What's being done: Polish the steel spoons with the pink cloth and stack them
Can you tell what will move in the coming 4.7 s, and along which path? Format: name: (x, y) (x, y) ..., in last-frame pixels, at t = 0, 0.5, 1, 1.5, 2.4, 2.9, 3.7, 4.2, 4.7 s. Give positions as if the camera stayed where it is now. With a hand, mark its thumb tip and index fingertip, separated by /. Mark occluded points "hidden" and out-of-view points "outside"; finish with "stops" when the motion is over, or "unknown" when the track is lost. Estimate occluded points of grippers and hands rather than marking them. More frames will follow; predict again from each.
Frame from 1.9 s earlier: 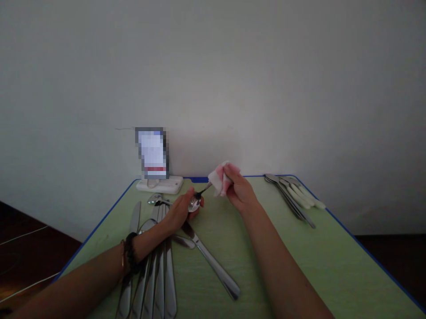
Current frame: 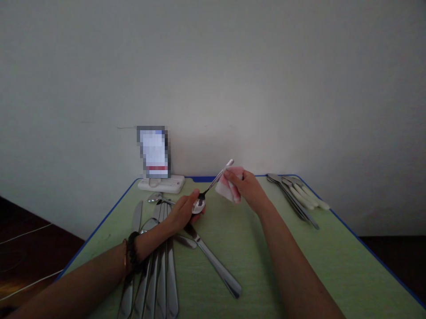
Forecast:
pink and white cloth: (229, 183) (229, 177) (210, 198) (220, 184) (219, 186) (217, 189) (216, 196) (229, 183) (208, 198)
left hand: (199, 188)/(202, 213) (201, 191)/(202, 216) (201, 189)/(195, 218) (200, 190)/(207, 209) (194, 191)/(202, 211) (194, 190)/(198, 210) (204, 194)/(201, 212) (203, 194)/(201, 213) (204, 205)/(201, 210)
right hand: (225, 171)/(225, 177) (229, 162)/(223, 175) (203, 184)/(206, 195) (220, 169)/(218, 178) (217, 171)/(215, 179) (214, 176)/(211, 185) (209, 184)/(211, 193) (226, 169)/(226, 182) (202, 186)/(203, 194)

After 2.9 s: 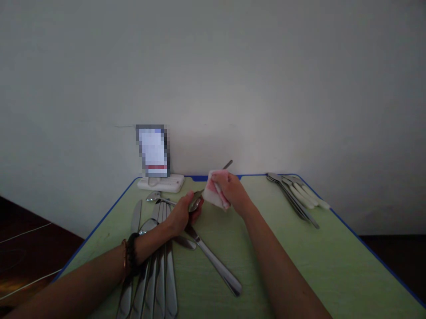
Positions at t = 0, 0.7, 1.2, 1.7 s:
pink and white cloth: (216, 189) (215, 195) (228, 183) (207, 197)
left hand: (193, 189)/(197, 210) (203, 193)/(200, 211) (202, 194)/(200, 212) (204, 204)/(200, 209)
right hand: (214, 175)/(211, 185) (208, 183)/(210, 192) (226, 168)/(225, 181) (201, 186)/(202, 193)

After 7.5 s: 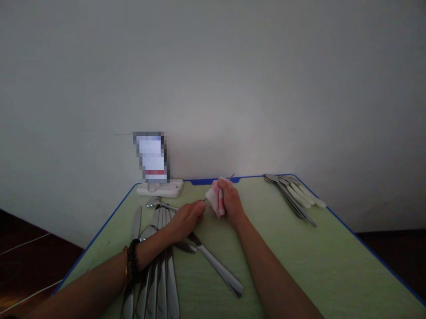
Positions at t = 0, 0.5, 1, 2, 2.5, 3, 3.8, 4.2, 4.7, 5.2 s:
steel spoon: (210, 197) (210, 196) (211, 196) (211, 197) (211, 197) (214, 198) (214, 199) (218, 194) (216, 182) (217, 193)
pink and white cloth: (216, 196) (215, 199) (216, 197) (219, 193) (219, 193) (227, 188) (228, 187) (228, 186) (210, 199) (224, 188)
left hand: (203, 202)/(198, 218) (204, 201)/(199, 217) (204, 203)/(203, 213) (207, 205)/(207, 212) (204, 200)/(207, 212) (204, 200)/(201, 218) (206, 199)/(202, 221) (208, 202)/(204, 216) (207, 200)/(202, 217) (207, 203)/(200, 218)

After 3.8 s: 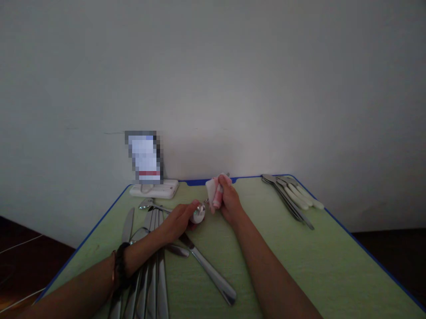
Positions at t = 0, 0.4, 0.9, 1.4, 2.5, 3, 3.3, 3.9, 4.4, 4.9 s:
steel spoon: (208, 200) (213, 195) (211, 183) (212, 194) (202, 195) (202, 194) (202, 194) (201, 194) (191, 199) (185, 193)
pink and white cloth: (223, 187) (224, 187) (204, 200) (219, 189) (213, 193) (213, 193) (213, 193) (213, 193) (216, 192) (219, 191)
left hand: (200, 201)/(195, 223) (202, 203)/(198, 218) (201, 201)/(196, 219) (201, 204)/(194, 220) (204, 207)/(199, 195) (203, 206)/(199, 195) (203, 205)/(199, 194) (202, 204)/(199, 194) (195, 197)/(192, 197) (190, 191)/(193, 196)

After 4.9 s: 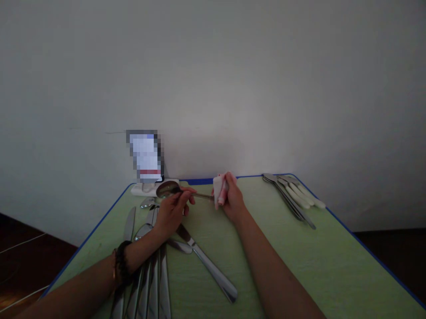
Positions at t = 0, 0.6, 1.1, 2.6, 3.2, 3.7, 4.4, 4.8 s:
steel spoon: (186, 192) (184, 192) (196, 187) (205, 188) (206, 191) (211, 195) (211, 186) (217, 185)
pink and white cloth: (220, 191) (216, 188) (223, 184) (215, 180) (210, 182) (218, 181) (210, 185) (220, 178)
left hand: (191, 191)/(194, 195) (191, 191)/(193, 196) (203, 207)/(206, 208) (201, 201)/(204, 206) (204, 204)/(205, 208) (204, 208)/(209, 211) (203, 204)/(203, 214) (200, 199)/(198, 217)
right hand: (225, 171)/(218, 176) (218, 174)/(214, 176) (229, 168)/(222, 172) (220, 176)/(219, 178) (213, 177)/(214, 181) (218, 176)/(219, 187) (211, 180)/(210, 191) (223, 172)/(215, 176)

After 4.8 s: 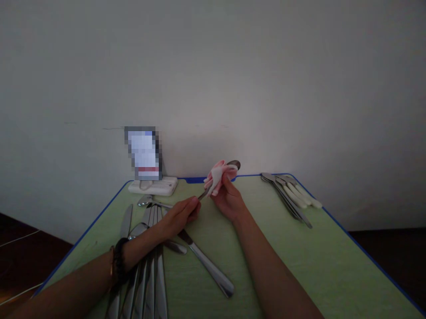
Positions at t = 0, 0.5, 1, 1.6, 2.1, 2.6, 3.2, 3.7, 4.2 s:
steel spoon: (216, 183) (213, 180) (215, 181) (211, 182) (210, 190) (207, 189) (204, 186) (207, 188) (207, 190)
pink and white cloth: (219, 176) (202, 187) (204, 186) (203, 185) (214, 180) (207, 183) (202, 183) (212, 179) (210, 180)
left hand: (198, 197)/(196, 214) (196, 196)/(194, 209) (196, 194)/(194, 210) (200, 196)/(195, 211) (200, 200)/(194, 218) (198, 196)/(194, 214) (199, 195)/(196, 213) (200, 198)/(194, 216) (205, 208)/(195, 224)
right hand: (222, 170)/(214, 174) (205, 184)/(204, 192) (208, 183)/(206, 186) (206, 181)/(207, 195) (218, 171)/(209, 178) (210, 176)/(204, 185) (209, 177)/(203, 185) (218, 172)/(211, 177) (216, 174)/(211, 178)

